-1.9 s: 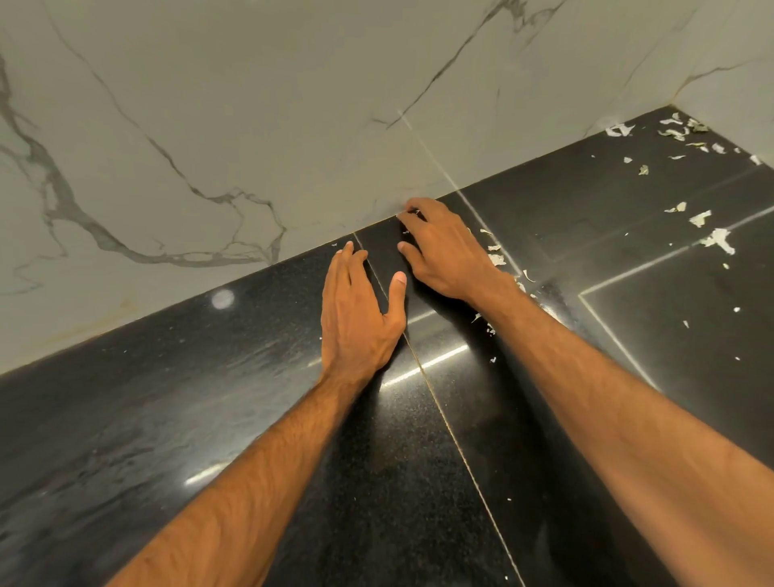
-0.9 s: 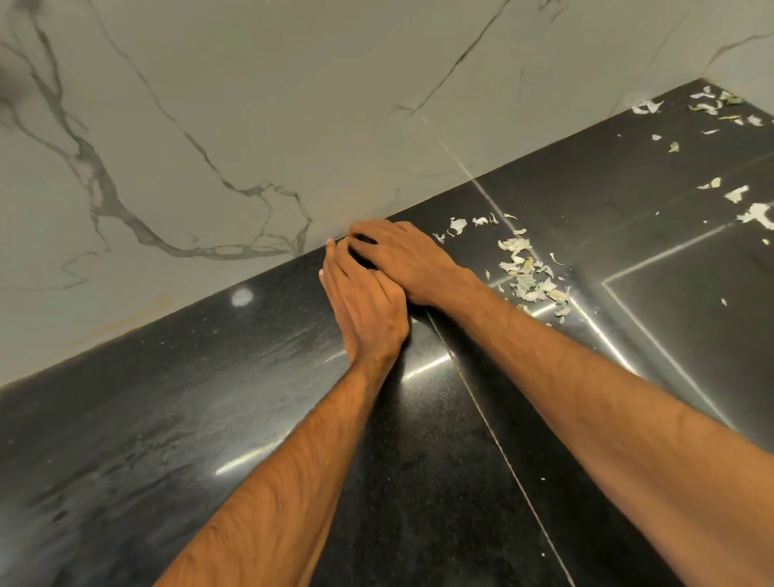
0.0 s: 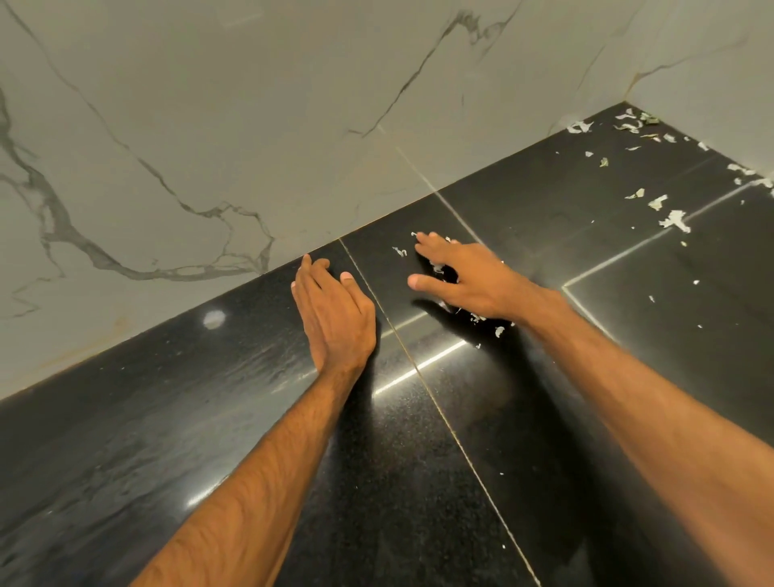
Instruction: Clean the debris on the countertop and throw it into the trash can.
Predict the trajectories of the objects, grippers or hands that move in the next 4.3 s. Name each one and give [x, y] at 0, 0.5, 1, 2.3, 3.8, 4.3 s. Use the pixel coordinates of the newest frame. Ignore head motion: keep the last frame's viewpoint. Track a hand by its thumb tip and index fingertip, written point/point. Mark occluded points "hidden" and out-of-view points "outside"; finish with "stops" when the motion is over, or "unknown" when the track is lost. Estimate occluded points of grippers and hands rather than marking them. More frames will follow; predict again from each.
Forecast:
pile of white peel scraps: [474, 315] [480, 298] [484, 296] [471, 286] [530, 326] [505, 329]
left hand: [343, 276]/[324, 263] [343, 276]/[327, 264] [345, 276]/[328, 265] [346, 275]/[335, 268] [466, 287]/[468, 272] [468, 288]/[469, 274]
right hand: [411, 283]/[417, 246] [395, 258]/[402, 260] [434, 245]/[425, 228] [447, 283]/[452, 279] [504, 317]/[508, 308] [479, 331]/[484, 305]

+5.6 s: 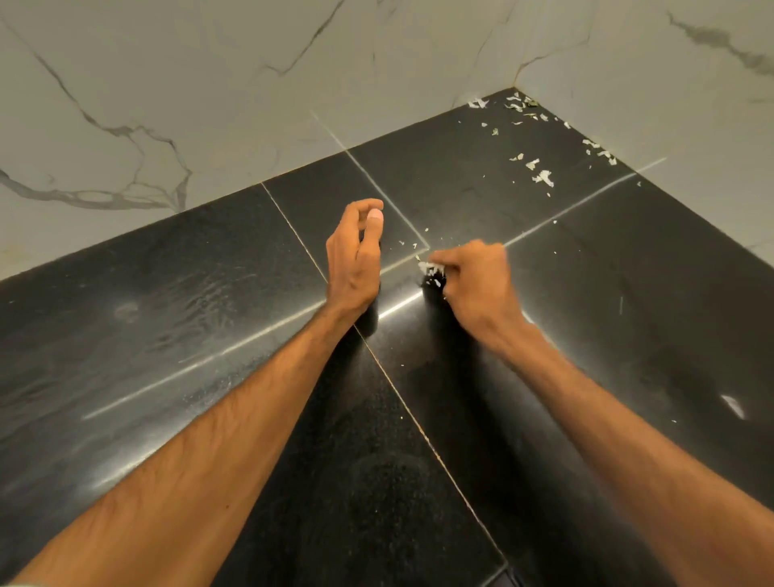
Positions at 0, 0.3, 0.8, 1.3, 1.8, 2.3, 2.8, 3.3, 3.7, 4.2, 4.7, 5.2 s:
pile of white peel scraps: [433, 269] [429, 255] [419, 258] [377, 253] [349, 256] [346, 263] [355, 265] [353, 270] [348, 271] [363, 289] [397, 290] [415, 321]
left hand: [373, 212]/[383, 209] [408, 232]/[451, 223] [413, 233]/[437, 212] [372, 232]/[387, 204] [343, 236]/[358, 208] [338, 243]/[353, 214] [349, 242]/[367, 215] [348, 246]/[364, 219] [344, 250]/[360, 221] [359, 272]/[384, 245] [391, 270]/[418, 244] [413, 300]/[448, 274]
right hand: [458, 273]/[437, 272] [434, 255]/[422, 233] [453, 274]/[426, 232] [466, 275]/[479, 244] [389, 284]/[460, 251] [386, 266]/[400, 240] [444, 265]/[425, 234] [424, 293]/[412, 290] [426, 279]/[417, 281] [426, 251]/[427, 241] [423, 279]/[409, 262] [469, 326]/[455, 295]

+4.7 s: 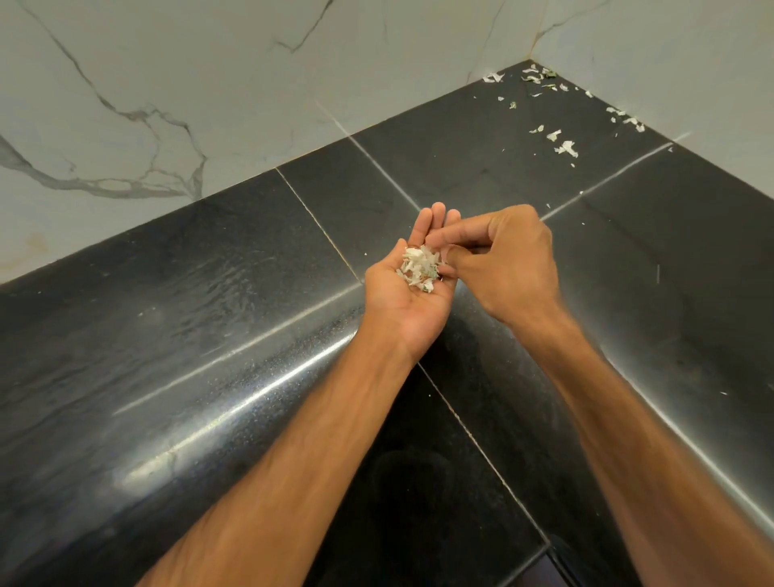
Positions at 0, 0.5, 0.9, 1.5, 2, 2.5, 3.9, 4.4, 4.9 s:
pile of white peel scraps: [418, 267] [439, 296] [479, 395] outside outside outside outside hidden hidden
left hand: [412, 245]/[439, 216] [437, 272]/[474, 242] [499, 381]/[525, 350] outside outside outside [502, 289]/[420, 245] [565, 198]/[554, 161] [493, 145]/[468, 129]
right hand: [447, 250]/[432, 232] [499, 293]/[483, 260] [551, 416]/[557, 400] outside outside outside [564, 325]/[686, 332] [543, 257]/[612, 250] [519, 168]/[580, 146]

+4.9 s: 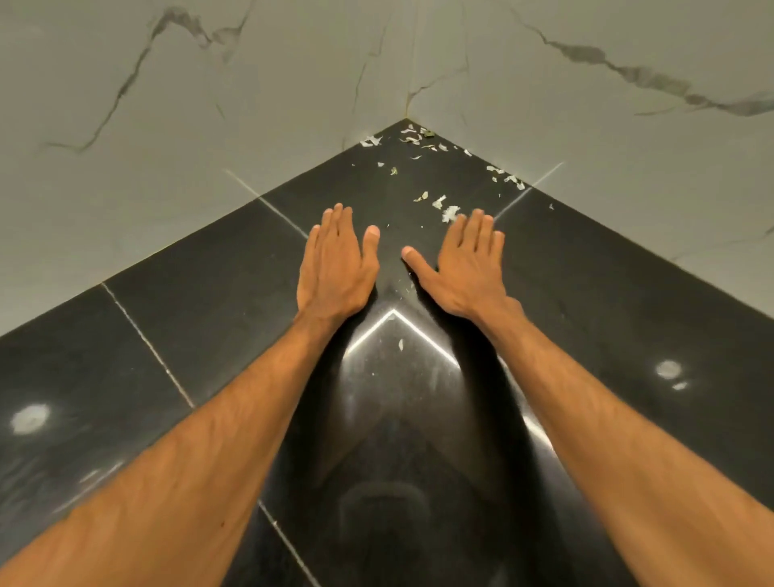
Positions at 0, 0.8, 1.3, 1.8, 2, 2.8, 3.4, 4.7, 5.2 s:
pile of white and green peel scraps: [433, 169] [422, 166] [425, 167] [422, 167] [413, 169] [410, 178] [406, 182] [427, 201] [421, 200]
right hand: [405, 250]/[465, 216] [452, 200]/[475, 175] [471, 185]/[500, 164] [456, 203]/[487, 183] [435, 173]/[463, 155] [402, 122]/[409, 134] [393, 132]/[403, 154] [382, 164]/[393, 169] [403, 162]/[389, 154]

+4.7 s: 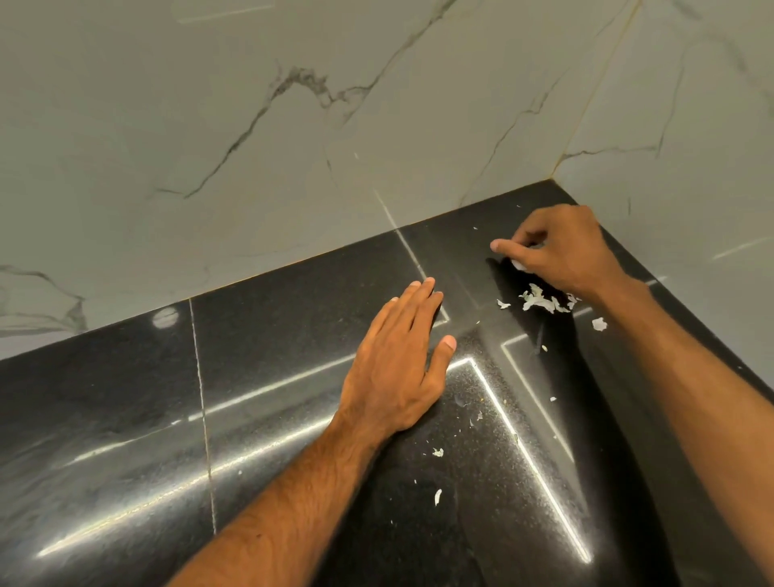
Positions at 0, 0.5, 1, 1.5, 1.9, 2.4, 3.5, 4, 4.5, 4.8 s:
pile of white and green peel scraps: [542, 290] [535, 289] [533, 303] [529, 294] [513, 339] [491, 403] [454, 504] outside outside outside
left hand: [450, 334]/[438, 287] [450, 335]/[438, 287] [452, 336]/[440, 291] [448, 333]/[438, 293] [445, 331]/[436, 292] [438, 328]/[435, 294] [426, 314]/[433, 329] [421, 511]/[449, 459] outside outside
right hand: [497, 242]/[509, 250] [523, 253]/[511, 231] [513, 268]/[487, 270] [510, 291]/[567, 253] [477, 312]/[471, 281] [519, 350]/[527, 308] [444, 460]/[427, 405] outside/[540, 586] outside outside

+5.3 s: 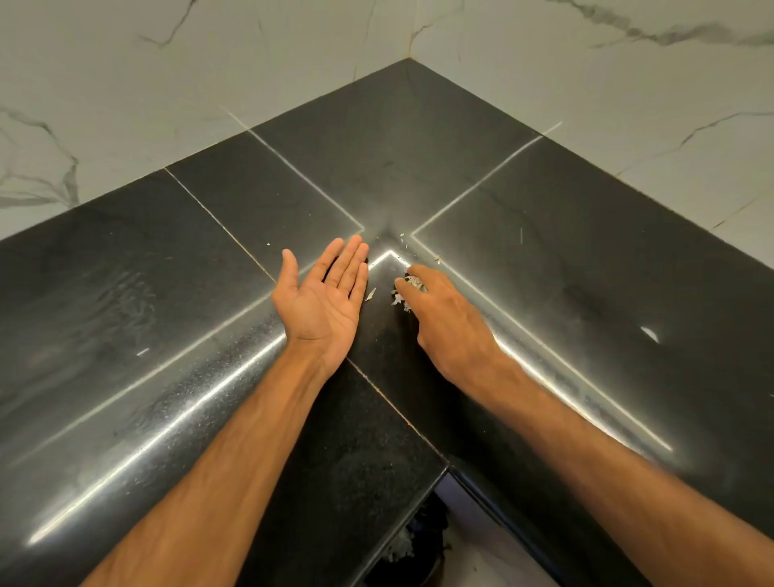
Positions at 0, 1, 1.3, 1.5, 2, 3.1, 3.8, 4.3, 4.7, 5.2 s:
pile of white and green peel scraps: [408, 292] [368, 282] [370, 282] [368, 286] [381, 286] [323, 277] [314, 278] [315, 280] [325, 284] [334, 290]
left hand: [292, 248]/[348, 244] [367, 254]/[385, 231] [359, 254]/[377, 230] [357, 257]/[374, 235] [369, 259]/[387, 237] [310, 257]/[324, 230] [304, 255]/[317, 230] [305, 258]/[318, 233] [315, 262]/[329, 237] [324, 264]/[339, 240]
right hand: [426, 307]/[404, 291] [386, 274]/[349, 249] [405, 280]/[369, 234] [396, 264]/[380, 246] [406, 262]/[389, 244] [396, 259]/[422, 229] [350, 290]/[352, 275] [410, 301]/[400, 275] [420, 346]/[397, 311] [421, 366]/[419, 360]

